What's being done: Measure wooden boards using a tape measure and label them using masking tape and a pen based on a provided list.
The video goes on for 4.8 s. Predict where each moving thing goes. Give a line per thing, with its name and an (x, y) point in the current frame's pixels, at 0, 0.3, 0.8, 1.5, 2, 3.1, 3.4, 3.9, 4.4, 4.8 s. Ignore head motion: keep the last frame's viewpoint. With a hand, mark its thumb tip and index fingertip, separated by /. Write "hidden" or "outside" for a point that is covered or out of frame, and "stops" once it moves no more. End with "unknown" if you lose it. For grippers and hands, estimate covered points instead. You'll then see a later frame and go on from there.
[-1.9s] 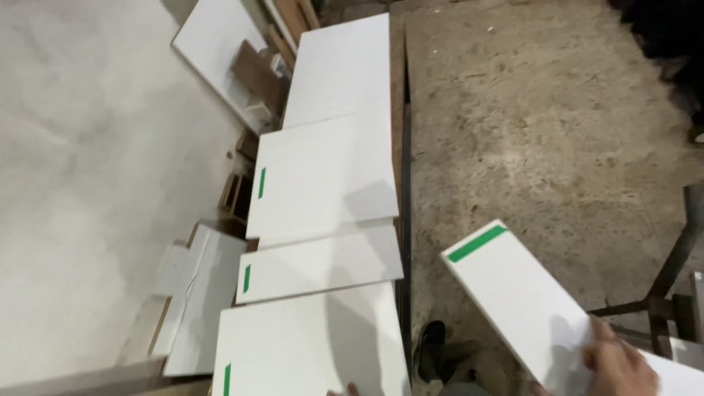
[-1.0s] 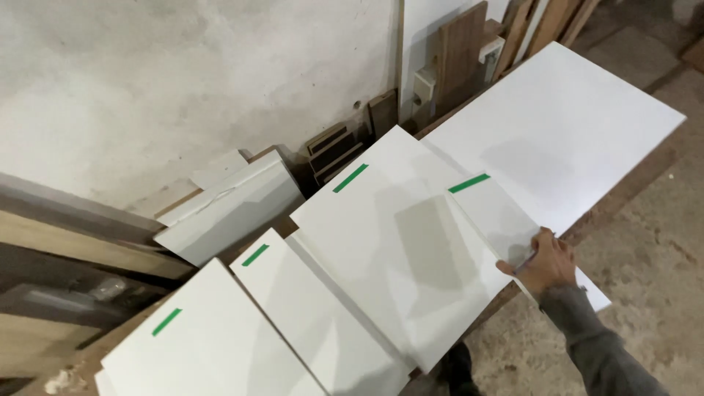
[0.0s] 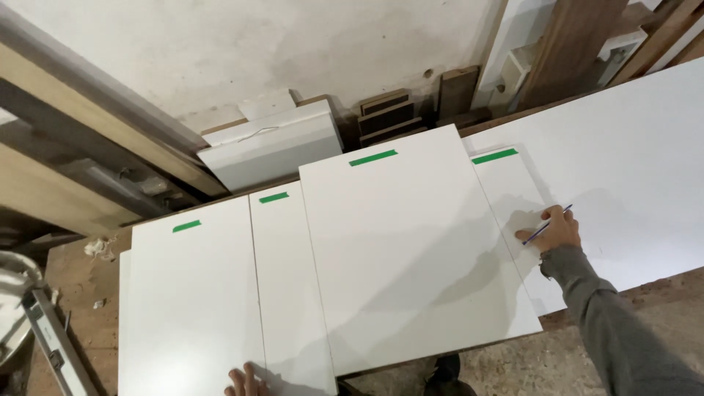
narrow white board with green tape label: (526, 220) (529, 144) stops
blue ballpoint pen: (547, 224) (432, 264) outside outside outside outside stops
left hand: (259, 379)/(247, 365) (286, 370)/(278, 356) outside outside outside outside outside outside outside outside
right hand: (518, 235)/(547, 217) (423, 269)/(431, 250) outside/(201, 383) outside outside outside outside outside outside outside

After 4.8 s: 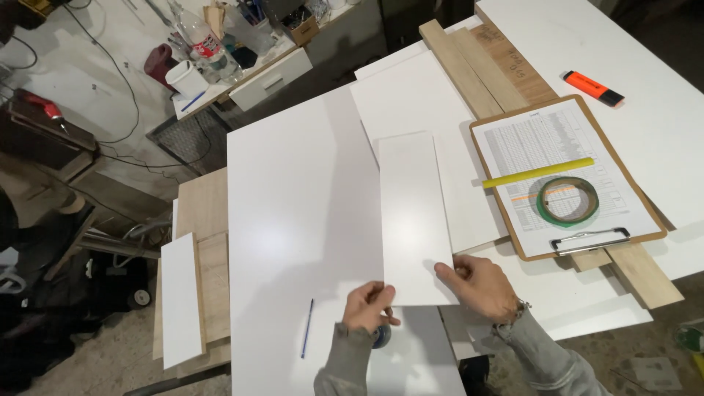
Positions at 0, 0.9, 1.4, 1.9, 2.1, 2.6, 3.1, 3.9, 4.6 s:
narrow plain white board: (416, 220) outside outside outside outside outside outside outside outside
right hand: (440, 266)/(456, 264) outside outside outside outside outside outside outside outside

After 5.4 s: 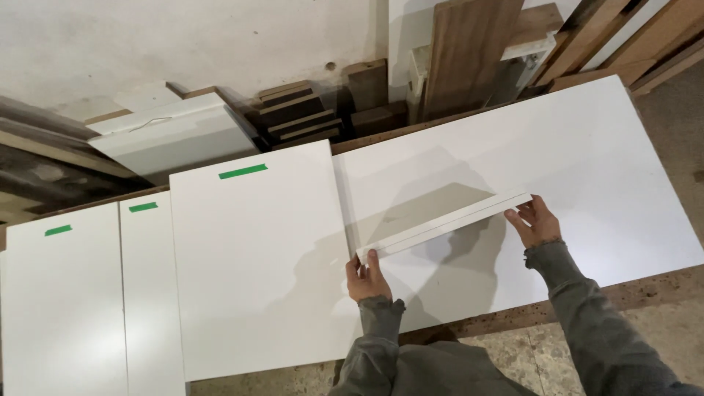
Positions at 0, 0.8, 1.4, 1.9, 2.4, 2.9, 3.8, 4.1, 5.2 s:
narrow white board with green tape label: (442, 221) (443, 224) (402, 235) (415, 243) (424, 246) (398, 238) (398, 238) (398, 238) hidden
narrow plain white board: (445, 229) (448, 229) (429, 234) (480, 259) (476, 271) (470, 270) (410, 267) (257, 348) outside
left hand: (372, 252)/(361, 255) (373, 255)/(359, 261) (413, 305)/(415, 311) (414, 324)/(395, 299) (423, 333)/(408, 304) (421, 343)/(407, 306) (381, 332)/(369, 313) (233, 387)/(246, 361) outside
right hand: (507, 214)/(521, 197) (505, 213)/(524, 196) (413, 219)/(461, 183) (452, 286)/(508, 251) (450, 302)/(492, 261) (447, 301)/(487, 258) (401, 312)/(427, 256) outside/(272, 331) outside

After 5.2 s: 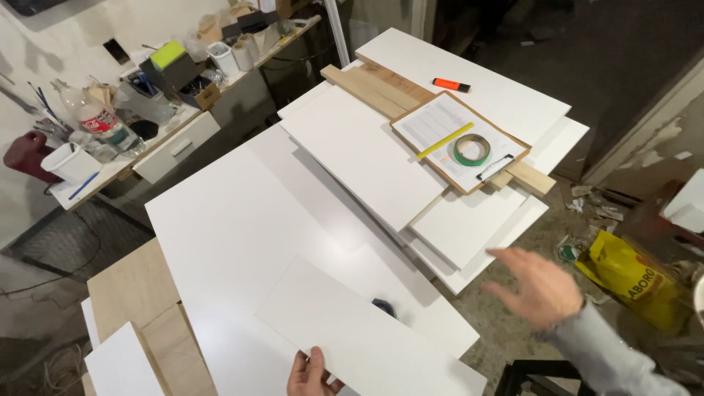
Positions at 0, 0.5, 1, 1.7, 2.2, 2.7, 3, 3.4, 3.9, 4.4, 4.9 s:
narrow plain white board: (363, 335) (369, 328) outside (389, 341) (395, 273) (423, 199) (429, 191) (479, 95) stops
blue ballpoint pen: (310, 354) (310, 354) (310, 354) (314, 375) (469, 141) (495, 142) (510, 141) (551, 98) (555, 103) (565, 89) (594, 97)
green masking tape roll: (471, 150) (471, 140) (467, 141) (462, 142) (469, 140) (494, 133) (504, 128) (514, 119) (507, 132) (506, 113) (520, 92)
left hand: (316, 347)/(317, 342) (331, 362)/(321, 356) outside unknown
right hand: (483, 290)/(489, 251) (485, 165)/(481, 152) unknown

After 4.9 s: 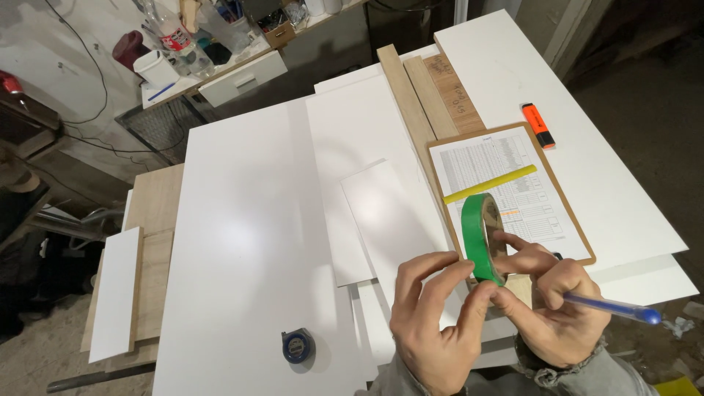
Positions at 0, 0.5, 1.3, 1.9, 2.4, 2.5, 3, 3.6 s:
blue ballpoint pen: (607, 307) (592, 303) (593, 301) (581, 286) (556, 264) (560, 262) (558, 234) (512, 226)
green masking tape roll: (483, 239) (485, 238) (492, 241) (489, 237) (477, 240) (478, 242) (482, 249) (474, 253)
left hand: (490, 285)/(469, 266) (482, 274)/(478, 263) (480, 267)/(476, 257) (477, 262)/(471, 255) (455, 254)/(455, 244) (457, 256)/(457, 242) (449, 253)/(442, 235) (425, 243)/(421, 243)
right hand: (497, 291)/(547, 295) (493, 292)/(540, 292) (492, 291)/(543, 290) (491, 283)/(538, 283) (483, 280)/(525, 280) (484, 282)/(525, 279) (491, 274)/(531, 267) (484, 265)/(512, 256)

